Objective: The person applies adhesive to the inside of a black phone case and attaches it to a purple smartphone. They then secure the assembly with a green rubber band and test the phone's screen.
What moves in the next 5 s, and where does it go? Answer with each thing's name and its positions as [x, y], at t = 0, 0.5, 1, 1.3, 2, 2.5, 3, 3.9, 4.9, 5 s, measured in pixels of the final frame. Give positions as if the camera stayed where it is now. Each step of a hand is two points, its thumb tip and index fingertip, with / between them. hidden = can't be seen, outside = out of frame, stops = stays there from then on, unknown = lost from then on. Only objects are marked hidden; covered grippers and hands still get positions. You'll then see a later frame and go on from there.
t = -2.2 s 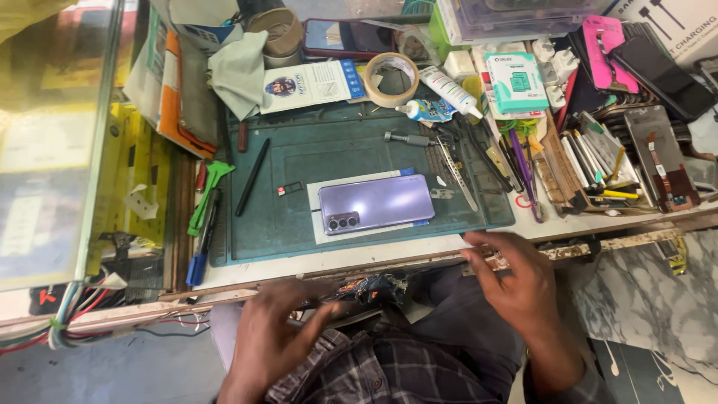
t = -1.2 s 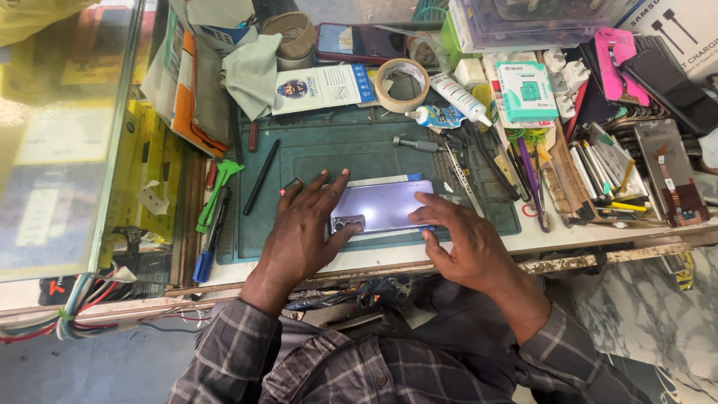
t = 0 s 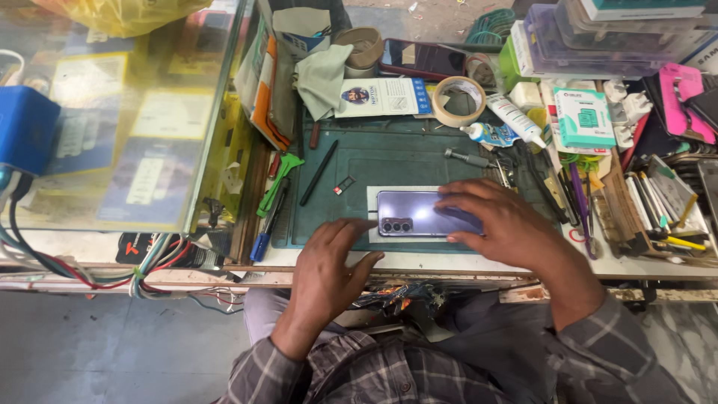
purple smartphone: [426, 214] [430, 213] [418, 198] [423, 194] [437, 284] [345, 269] [319, 264] [309, 266] [332, 256] [332, 256]
small black SIM tray: [343, 185] [343, 185] [343, 185] [343, 185] [343, 185] [343, 185] [343, 185] hidden [380, 297] [380, 296]
left hand: [376, 254]/[369, 223] [389, 247]/[392, 181] [386, 207]/[398, 170] [388, 205]/[403, 173] [410, 282]/[417, 256] [339, 285]/[351, 263] [313, 281]/[321, 266] [305, 282]/[313, 264] [341, 275]/[339, 250] [345, 275]/[342, 253]
right hand: [450, 240]/[439, 207] [466, 241]/[443, 201] [451, 221]/[442, 189] [455, 212]/[448, 184] [446, 260]/[429, 260] [412, 174]/[414, 176] [395, 191]/[399, 186] [340, 197]/[345, 188] [386, 307]/[382, 295] [387, 306]/[383, 293]

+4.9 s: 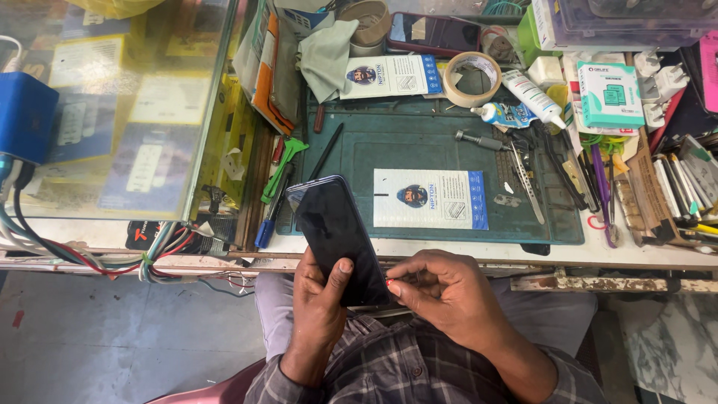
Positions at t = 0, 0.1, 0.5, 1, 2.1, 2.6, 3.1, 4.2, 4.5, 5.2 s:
purple smartphone: [339, 240] [339, 240] [342, 235] [374, 248] [428, 263] [431, 261] [431, 292] [410, 283] stops
green rubber band: hidden hidden hidden hidden hidden hidden hidden hidden [615, 135] [446, 242]
left hand: [348, 259]/[346, 234] [351, 260]/[349, 237] [354, 253]/[348, 231] [383, 264]/[377, 244] [426, 290]/[404, 286] [428, 291]/[410, 275] [425, 297]/[438, 270] [414, 259]/[439, 250] [416, 257]/[438, 251] [408, 267]/[442, 270]
right hand: [394, 292]/[390, 280] [395, 291]/[392, 277] [415, 286]/[397, 268] [420, 298]/[406, 291] [435, 240]/[433, 228] [436, 239]/[436, 228] [440, 257]/[425, 231] [604, 142]/[608, 147] [628, 138]/[638, 134] [455, 238]/[453, 239]

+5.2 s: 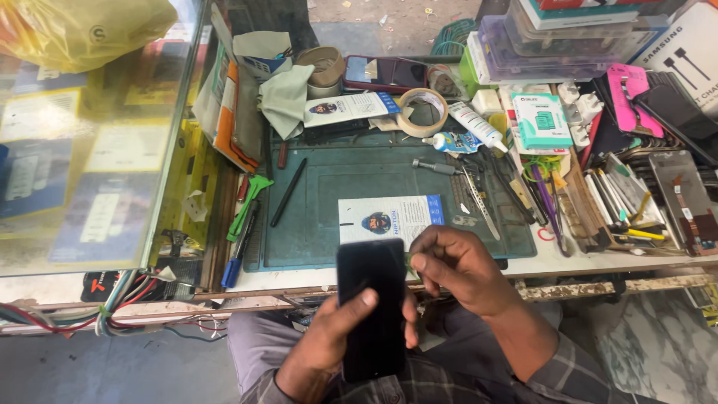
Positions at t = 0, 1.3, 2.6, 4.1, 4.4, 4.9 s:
purple smartphone: [372, 309] [364, 290] [383, 318] [402, 291] [380, 321] [381, 328]
green rubber band: [409, 265] [397, 295] [433, 296] [409, 280] [394, 279] [395, 282]
left hand: [373, 292]/[407, 292] [376, 308]/[373, 268] [399, 347]/[403, 286] [398, 318]/[383, 264] [382, 317]/[414, 308] [382, 324]/[416, 320]
right hand: [417, 260]/[416, 262] [439, 301]/[462, 293] [523, 229]/[448, 228] [425, 305]/[423, 266] [426, 293]/[423, 248] [428, 294]/[425, 261]

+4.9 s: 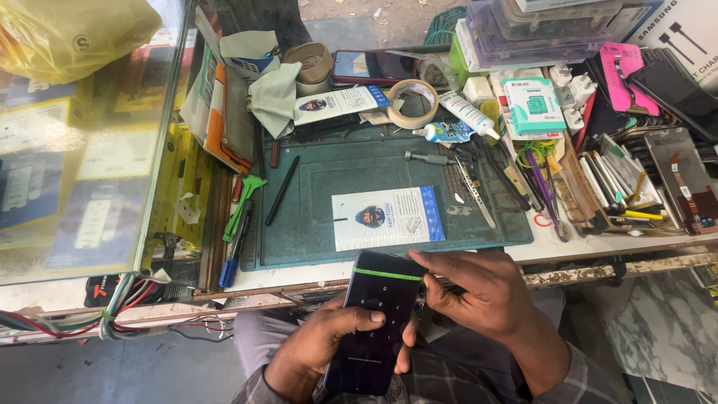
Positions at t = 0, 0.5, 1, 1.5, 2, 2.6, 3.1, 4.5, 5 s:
purple smartphone: [375, 322] [373, 319] [363, 329] [376, 330] [376, 325] [361, 326] [374, 320] [370, 356] [365, 318]
green rubber band: [388, 275] [395, 272] [404, 300] [411, 298] [399, 279] [400, 292] [394, 274] [424, 331] [390, 273]
left hand: [375, 318]/[410, 313] [394, 313]/[406, 312] [354, 267]/[403, 337] [371, 278]/[403, 345] [352, 269]/[411, 320] [353, 270]/[400, 330] [344, 261]/[412, 301] [392, 303]/[397, 377] [345, 267]/[405, 309]
right hand: [421, 286]/[417, 253] [405, 282]/[385, 246] [405, 282]/[383, 275] [411, 268]/[393, 273] [426, 293]/[419, 264] [424, 339]/[402, 261] [429, 291]/[431, 255] [405, 262]/[400, 292] [430, 291]/[428, 268]

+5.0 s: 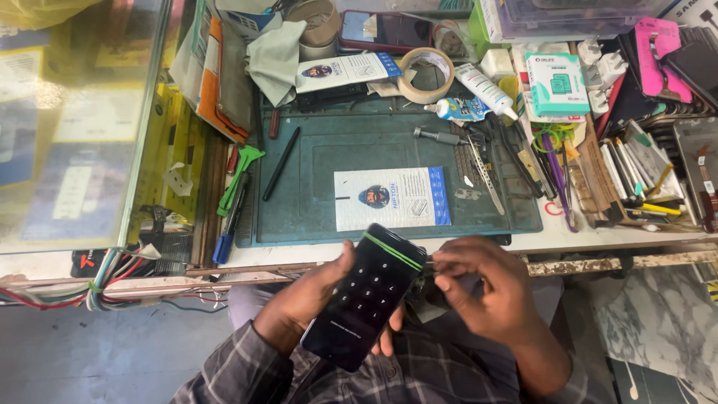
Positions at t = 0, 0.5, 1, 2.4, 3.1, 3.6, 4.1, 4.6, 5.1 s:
purple smartphone: [365, 297] [374, 302] [369, 302] [391, 240] [431, 246] [398, 232] stops
green rubber band: [394, 251] [403, 256] [404, 259] [422, 292] [449, 305] [427, 275] [421, 265] [417, 271] [416, 278]
left hand: [346, 243]/[406, 289] [351, 246]/[414, 297] [353, 246]/[410, 295] [426, 230]/[394, 182] [425, 239]/[440, 191] [388, 190]/[370, 156] [380, 183]/[403, 176] [383, 183]/[401, 156] [387, 188]/[399, 154]
right hand: [436, 274]/[436, 250] [432, 273]/[434, 242] [438, 271]/[421, 237] [432, 304]/[449, 224] [458, 284]/[427, 262] [444, 299]/[463, 239] [434, 277]/[451, 260] [425, 282]/[443, 266] [424, 288]/[436, 275]

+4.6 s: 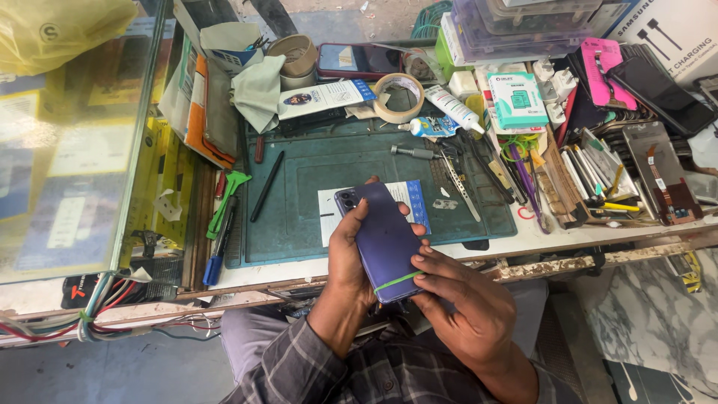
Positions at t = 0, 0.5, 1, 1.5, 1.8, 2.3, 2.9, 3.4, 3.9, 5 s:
purple smartphone: [381, 241] [382, 244] [356, 249] [370, 263] [386, 294] [389, 271] [381, 290] [355, 265] [366, 307] [378, 326]
green rubber band: [398, 282] [398, 288] [384, 293] [386, 317] [385, 351] hidden hidden hidden [370, 351] [375, 390]
green rubber band: hidden hidden hidden [509, 174] [430, 230] [395, 254] [436, 237] [363, 292] [397, 271] [381, 270]
left hand: [363, 202]/[378, 176] [366, 206]/[376, 175] [352, 222]/[372, 191] [373, 247]/[395, 213] [391, 285]/[424, 277] [395, 291]/[395, 251] [389, 314]/[388, 262] [356, 295]/[355, 246] [384, 334]/[386, 265] [376, 321]/[413, 295]
right hand: [406, 291]/[420, 273] [406, 298]/[415, 283] [545, 169]/[536, 160] [500, 175]/[502, 167] [432, 236]/[429, 233] [421, 286]/[400, 249] [580, 197]/[497, 179] [438, 336]/[426, 322] [550, 212]/[510, 225] [424, 280]/[426, 267]

